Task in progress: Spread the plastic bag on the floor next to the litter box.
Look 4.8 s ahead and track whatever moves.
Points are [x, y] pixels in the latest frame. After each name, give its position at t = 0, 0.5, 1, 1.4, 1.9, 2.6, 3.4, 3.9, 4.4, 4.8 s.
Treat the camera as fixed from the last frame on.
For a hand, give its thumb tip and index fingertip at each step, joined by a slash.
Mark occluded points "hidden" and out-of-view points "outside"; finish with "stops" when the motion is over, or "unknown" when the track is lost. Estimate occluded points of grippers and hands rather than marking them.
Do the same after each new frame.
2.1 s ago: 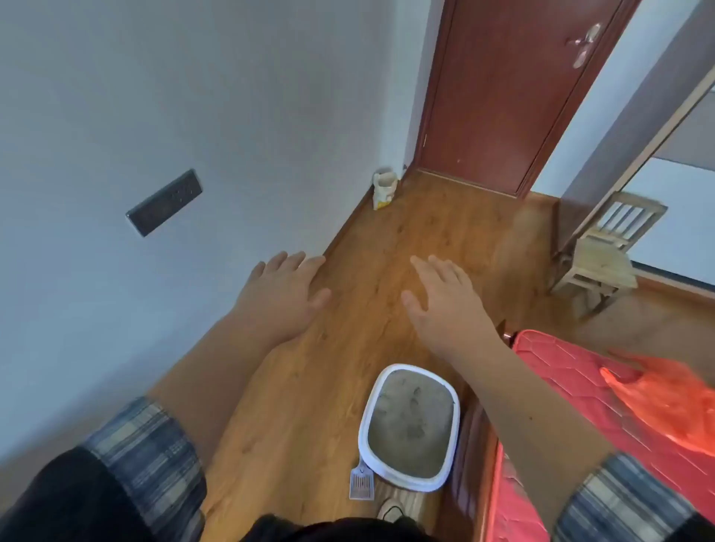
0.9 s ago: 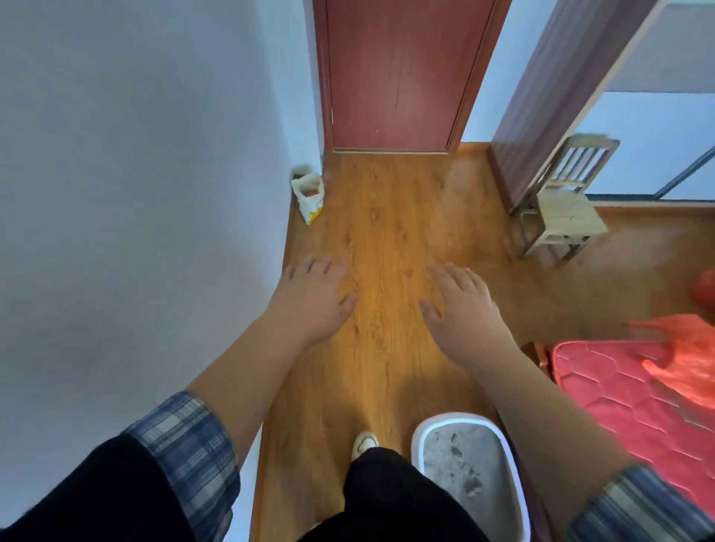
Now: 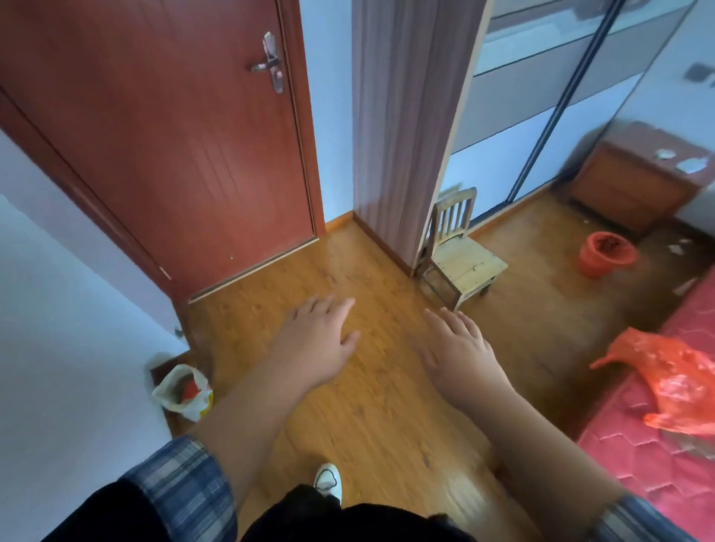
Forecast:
orange plastic bag: [673, 378] [673, 378] [673, 378] [673, 378] [673, 378] [673, 378] [691, 385] outside outside outside
left hand: [357, 327]/[350, 293] [444, 212]/[447, 195] [498, 161]/[501, 155] [559, 153]/[572, 150] [664, 216]/[682, 219] outside [636, 373]/[650, 372] [704, 356]/[709, 362] outside outside
right hand: [419, 341]/[428, 305] [485, 234]/[502, 217] [533, 172]/[549, 164] [580, 160]/[606, 161] [695, 241]/outside outside [653, 398]/[665, 406] [712, 398]/[713, 397] outside outside

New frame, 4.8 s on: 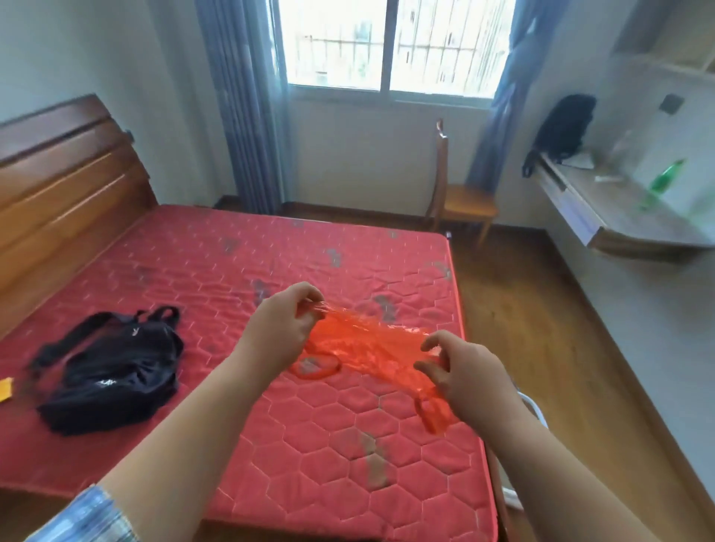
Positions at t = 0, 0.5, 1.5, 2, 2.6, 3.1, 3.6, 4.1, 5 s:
orange plastic bag: [371, 349] [382, 352] [371, 389] [349, 405] [338, 410] [328, 408] [310, 412] [324, 429] [530, 535]
left hand: [320, 311]/[324, 307] [327, 347]/[328, 319] [285, 352]/[287, 342] [266, 363]/[278, 350] [238, 390]/[253, 396] [258, 392]/[276, 416] [228, 394]/[235, 408] [259, 423]/[265, 418] [455, 435]/[463, 456]
right hand: [414, 363]/[420, 350] [454, 354]/[447, 359] [465, 401]/[452, 391] [407, 422]/[398, 402] [426, 411]/[418, 406] [355, 399]/[396, 391] [376, 402]/[379, 395] [378, 407]/[381, 408] outside

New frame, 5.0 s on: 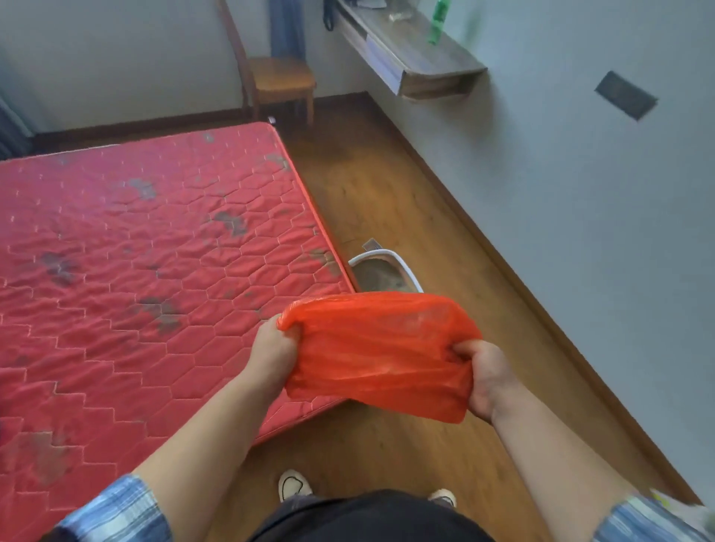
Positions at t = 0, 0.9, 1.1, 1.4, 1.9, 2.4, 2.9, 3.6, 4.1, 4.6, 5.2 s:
orange plastic bag: [378, 352] [598, 383] [595, 362] [592, 321] [623, 271] [621, 231] [552, 206] [505, 203] [461, 279] [431, 359] [431, 358]
left hand: [295, 310]/[310, 323] [573, 341]/[576, 349] [564, 307]/[558, 325] [552, 266]/[552, 286] [583, 237]/[585, 250] [594, 212]/[609, 220] [539, 205]/[529, 221] [512, 234]/[525, 231] [472, 313]/[479, 308] [439, 389]/[443, 388] [433, 366]/[428, 378]
right hand: [450, 349]/[435, 344] [690, 375]/[665, 390] [683, 360]/[665, 360] [684, 314]/[665, 314] [693, 242]/[668, 257] [662, 187]/[639, 205] [564, 156]/[554, 176] [474, 171]/[472, 181] [432, 251]/[433, 258] [413, 343]/[412, 341] [422, 351]/[416, 361]

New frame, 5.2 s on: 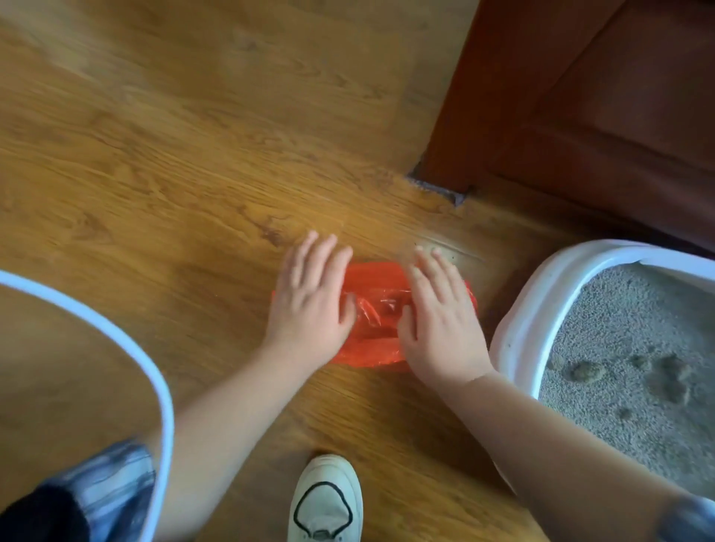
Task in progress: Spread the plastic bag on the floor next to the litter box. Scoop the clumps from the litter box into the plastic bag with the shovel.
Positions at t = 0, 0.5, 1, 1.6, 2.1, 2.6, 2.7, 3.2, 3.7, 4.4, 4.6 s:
orange plastic bag: [374, 313] [382, 324] [400, 353] stops
gray slotted litter shovel: outside outside outside outside outside outside outside outside [645, 399] [578, 383] [577, 388]
left hand: [352, 294]/[344, 248] [364, 331]/[354, 271] [492, 319]/[512, 271] outside outside outside outside [642, 367]/[633, 363] [557, 388]/[526, 370] [552, 386]/[589, 301] [554, 388]/[589, 300]
right hand: [413, 308]/[409, 259] [405, 327]/[420, 277] [553, 339]/[550, 286] outside outside outside outside outside [705, 412]/outside [602, 399]/[599, 412] [595, 403]/[600, 424]

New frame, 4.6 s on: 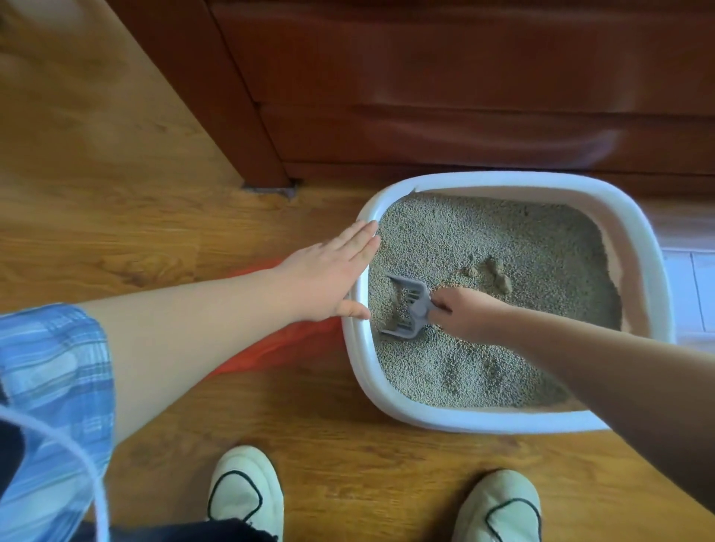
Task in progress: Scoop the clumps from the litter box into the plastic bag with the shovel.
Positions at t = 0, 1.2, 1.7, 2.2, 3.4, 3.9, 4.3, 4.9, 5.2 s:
gray slotted litter shovel: [409, 306] [296, 285] [335, 251] [373, 218] [422, 330] [430, 300] [432, 293] [444, 284] [418, 252]
small oblong litter clump: hidden [322, 281] [290, 307] hidden hidden hidden hidden hidden hidden
round litter clump: hidden hidden hidden hidden hidden [431, 290] [433, 283] [447, 273] [425, 240]
left hand: [373, 310]/[377, 231] [212, 262]/[237, 217] unknown
right hand: [427, 313]/[438, 329] [332, 278]/[355, 289] unknown

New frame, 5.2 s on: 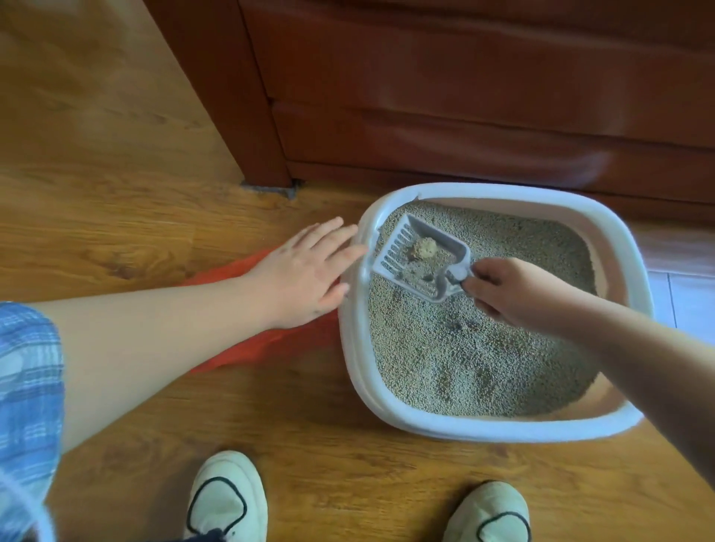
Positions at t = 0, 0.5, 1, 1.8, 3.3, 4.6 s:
gray slotted litter shovel: [422, 258] [265, 271] [331, 198] [570, 270] [460, 276] [416, 248]
round litter clump: [425, 248] [257, 277] hidden hidden hidden hidden
cluster of litter clumps: [493, 283] [493, 283] [493, 283] [493, 283] [465, 278] [418, 252]
left hand: [345, 285]/[357, 247] [178, 324]/[191, 290] [267, 299]/[283, 274] [388, 300]/[377, 303] [390, 296]/[378, 300] [328, 286]/[350, 268]
right hand: [460, 282]/[477, 304] [319, 270]/[302, 258] [380, 219]/[380, 226] [603, 273]/[615, 287] [502, 295]/[507, 317] [457, 270]/[460, 293]

